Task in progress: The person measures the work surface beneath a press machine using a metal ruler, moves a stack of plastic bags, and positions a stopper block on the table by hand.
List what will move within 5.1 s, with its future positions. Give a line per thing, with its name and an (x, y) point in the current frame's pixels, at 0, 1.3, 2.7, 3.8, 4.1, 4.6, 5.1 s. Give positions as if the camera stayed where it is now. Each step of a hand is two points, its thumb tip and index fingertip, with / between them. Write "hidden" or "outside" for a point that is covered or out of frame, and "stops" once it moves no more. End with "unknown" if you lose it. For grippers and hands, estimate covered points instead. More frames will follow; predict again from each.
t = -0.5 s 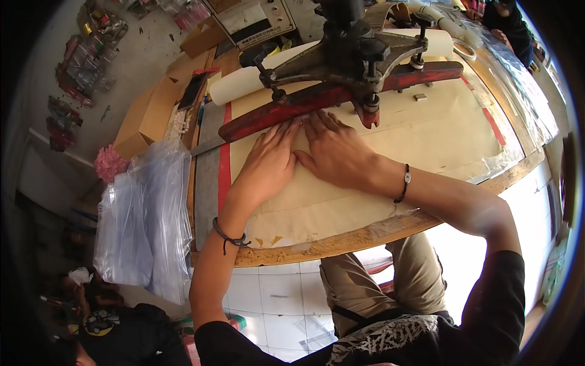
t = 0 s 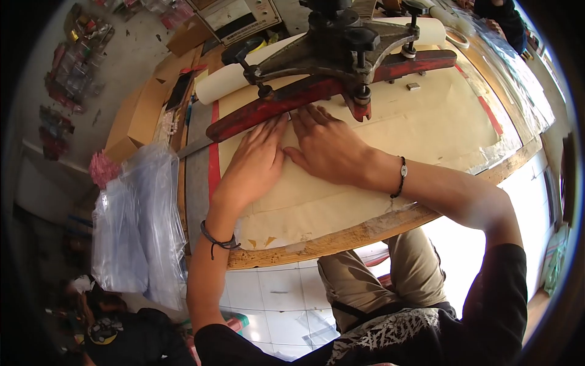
left hand: (278, 147)/(280, 115) (276, 148)/(286, 114) (278, 148)/(287, 117) (221, 114)/(228, 107) (208, 111)/(217, 104) (227, 137)/(221, 124) (209, 135)/(214, 117)

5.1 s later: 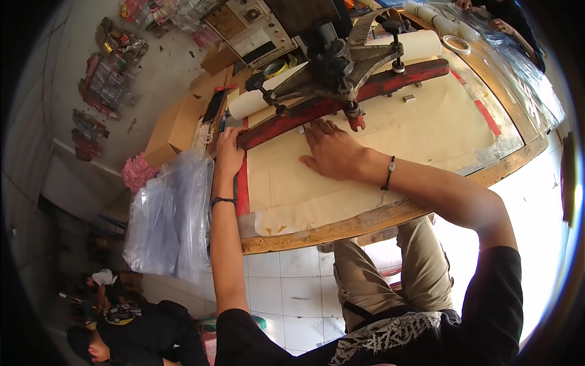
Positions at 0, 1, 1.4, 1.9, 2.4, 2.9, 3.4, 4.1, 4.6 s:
long metal ruler: hidden (235, 108) (227, 80) (182, 68) (105, 113) (49, 291) outside (508, 148) (523, 147)
left hand: (239, 145)/(244, 130) (226, 120)/(225, 112) (215, 106)/(214, 100) (176, 81)/(178, 81) (85, 117)/(92, 110) unknown
right hand: (304, 157)/(311, 128) (304, 158)/(312, 129) (307, 158)/(312, 130) (306, 157)/(310, 128) (307, 157)/(310, 129) (308, 164)/(301, 143) (342, 327)/(335, 305) (481, 244)/(473, 260) (481, 244)/(474, 259)

